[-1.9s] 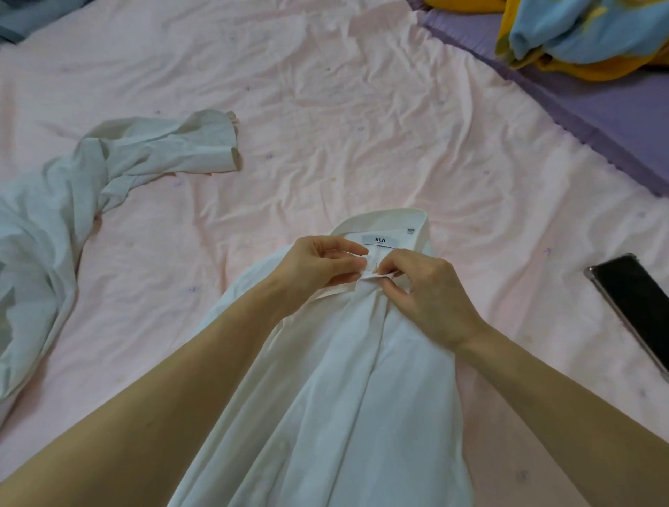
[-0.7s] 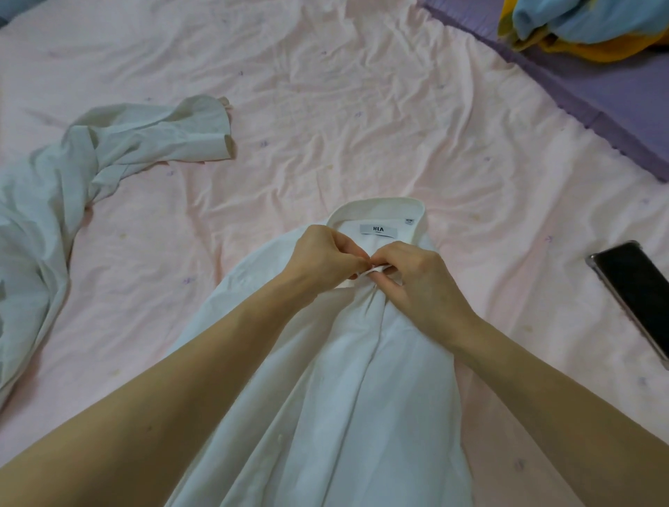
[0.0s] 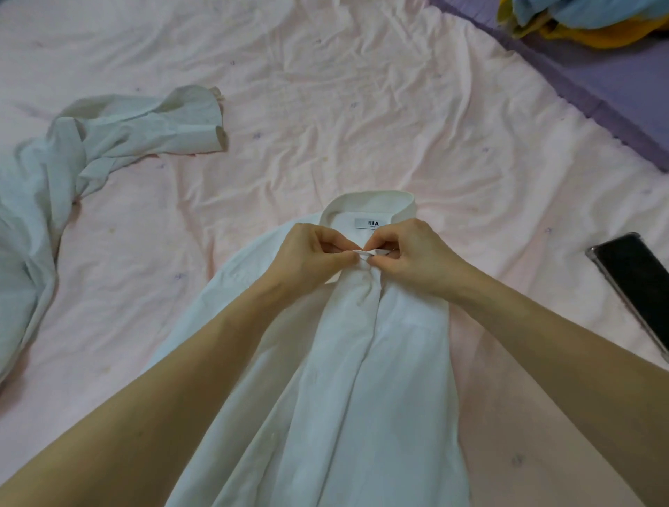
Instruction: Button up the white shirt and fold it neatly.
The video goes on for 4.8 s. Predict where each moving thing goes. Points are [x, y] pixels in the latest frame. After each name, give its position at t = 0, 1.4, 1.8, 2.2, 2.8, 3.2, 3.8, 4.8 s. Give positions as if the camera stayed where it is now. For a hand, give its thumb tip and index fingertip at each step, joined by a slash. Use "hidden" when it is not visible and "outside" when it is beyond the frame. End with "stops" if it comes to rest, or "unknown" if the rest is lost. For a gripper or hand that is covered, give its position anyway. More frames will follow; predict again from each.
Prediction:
white button-up shirt: [337, 402] [330, 411] [329, 413] [315, 440] outside outside [399, 477] outside
left hand: [354, 257]/[361, 257] [349, 256]/[345, 244] [350, 251]/[344, 229] [353, 300]/[358, 263] outside/[419, 448] [484, 484]/[477, 493] outside/[326, 491] outside
right hand: [367, 255]/[363, 259] [365, 261]/[360, 254] [358, 253]/[362, 251] [444, 325]/[456, 307] outside outside outside outside

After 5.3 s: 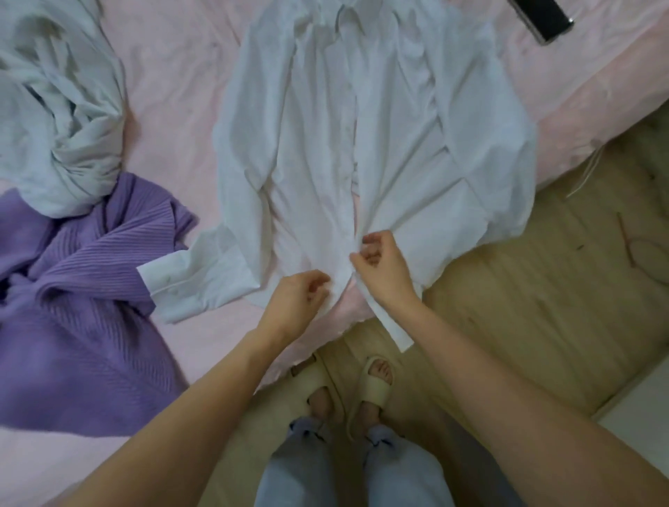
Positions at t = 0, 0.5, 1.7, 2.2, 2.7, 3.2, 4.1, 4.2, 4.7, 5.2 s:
white button-up shirt: [361, 141] [359, 156] [389, 143] [387, 131] [383, 124] [382, 121] [368, 105] [370, 105] [364, 106] [364, 105]
left hand: [327, 287]/[331, 283] [323, 302]/[322, 301] [352, 261]/[359, 274] [362, 247]/[355, 262] [361, 220]/[357, 237] [371, 178]/[361, 189] [335, 171]/[332, 180] [343, 174]/[339, 180] [329, 137]/[326, 142] [342, 155]/[341, 156]
right hand: [354, 254]/[363, 246] [359, 294]/[370, 285] [422, 282]/[407, 274] [428, 255]/[414, 257] [417, 228]/[408, 244] [385, 191]/[389, 193] [375, 180]/[377, 180] [374, 177]/[374, 179] [360, 139]/[364, 143] [358, 150]/[365, 160]

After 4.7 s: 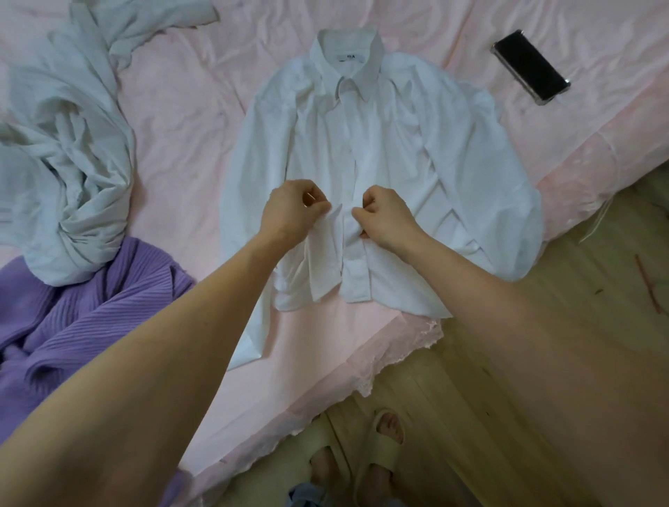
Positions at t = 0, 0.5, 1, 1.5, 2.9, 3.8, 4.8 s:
left hand: [326, 205]/[324, 209] [339, 224]/[338, 224] [338, 226]/[339, 228] [340, 232]/[340, 237] [351, 231]/[350, 242] [356, 230]/[370, 234] [285, 294]/[265, 259]
right hand: [357, 208]/[361, 211] [355, 218]/[362, 228] [352, 215]/[356, 215] [350, 223]/[351, 226] [361, 244]/[350, 245] [375, 232]/[370, 228] [418, 320]/[440, 289]

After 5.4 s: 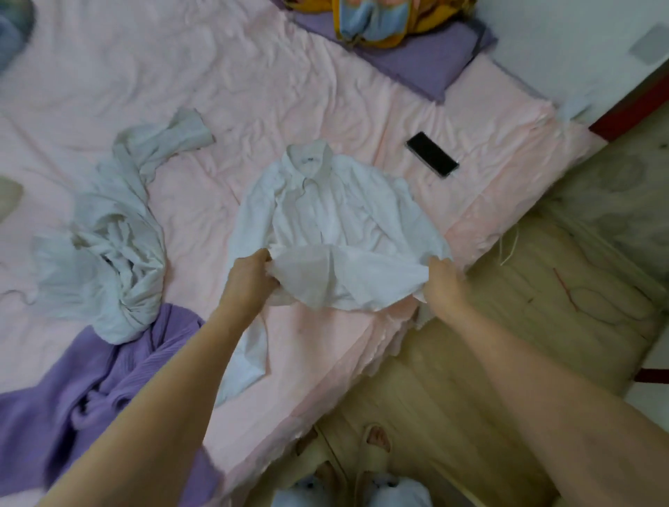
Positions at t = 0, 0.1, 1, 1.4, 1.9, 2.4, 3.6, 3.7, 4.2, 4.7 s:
white button-up shirt: [334, 230] [337, 236] [362, 87] [323, 60] [333, 190] [283, 38] [265, 148] [274, 172] [281, 192] [280, 199]
left hand: [277, 277]/[271, 268] [269, 270]/[263, 258] outside [229, 106]/[231, 110] [275, 264]/[269, 260] outside [227, 267]/[233, 264] [246, 292]/[247, 287] [269, 307]/[259, 300] [313, 266]/[313, 266]
right hand: [430, 275]/[427, 268] [457, 263]/[451, 258] outside [415, 1]/[422, 1] [423, 158]/[418, 164] outside [383, 166]/[374, 174] [389, 198]/[383, 206] [386, 234]/[383, 235] [333, 234]/[326, 238]

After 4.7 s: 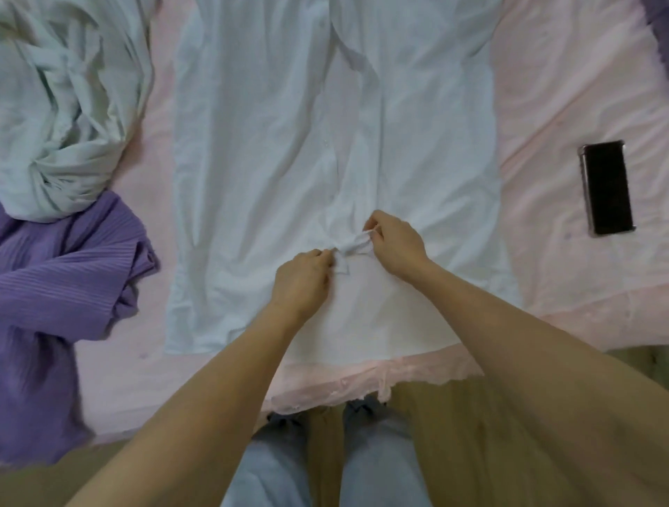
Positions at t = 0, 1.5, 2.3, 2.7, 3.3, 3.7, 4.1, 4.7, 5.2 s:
white button-up shirt: [340, 136] [334, 183] [324, 183] [313, 188] [330, 186] [353, 172] [372, 183] [354, 156] [361, 153]
left hand: [328, 263]/[329, 260] [310, 352]/[315, 345] [160, 336]/[177, 328] [137, 346]/[153, 336] [314, 353]/[313, 346] [433, 333]/[444, 313] [437, 322]/[451, 304] [397, 248]/[396, 235] [339, 168]/[337, 171]
right hand: [382, 233]/[371, 230] [340, 362]/[348, 347] [258, 349]/[246, 334] [228, 361]/[231, 363] [357, 362]/[353, 360] [498, 340]/[493, 313] [541, 325]/[535, 312] [485, 291]/[472, 278] [377, 103]/[352, 97]

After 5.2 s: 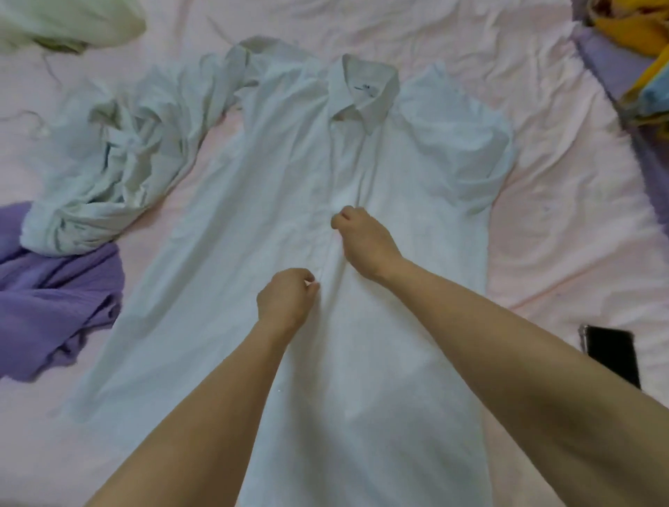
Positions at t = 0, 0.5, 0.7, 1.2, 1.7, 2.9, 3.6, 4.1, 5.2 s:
white button-up shirt: [329, 272] [313, 264] [309, 264] [320, 230] [333, 196] [357, 176] [355, 174] [366, 198] [605, 256]
left hand: [312, 278]/[311, 280] [298, 295]/[298, 291] [287, 276]/[285, 245] [393, 199]/[389, 178] [450, 152]/[463, 109] [452, 148]/[466, 135] [459, 162]/[461, 138] [480, 227]/[488, 193] outside
right hand: [359, 232]/[340, 221] [334, 197]/[328, 195] [323, 203]/[319, 185] [476, 165]/[473, 127] [472, 157]/[467, 153] [523, 173]/[539, 169] [514, 221]/[510, 204] [564, 242]/[575, 239] outside

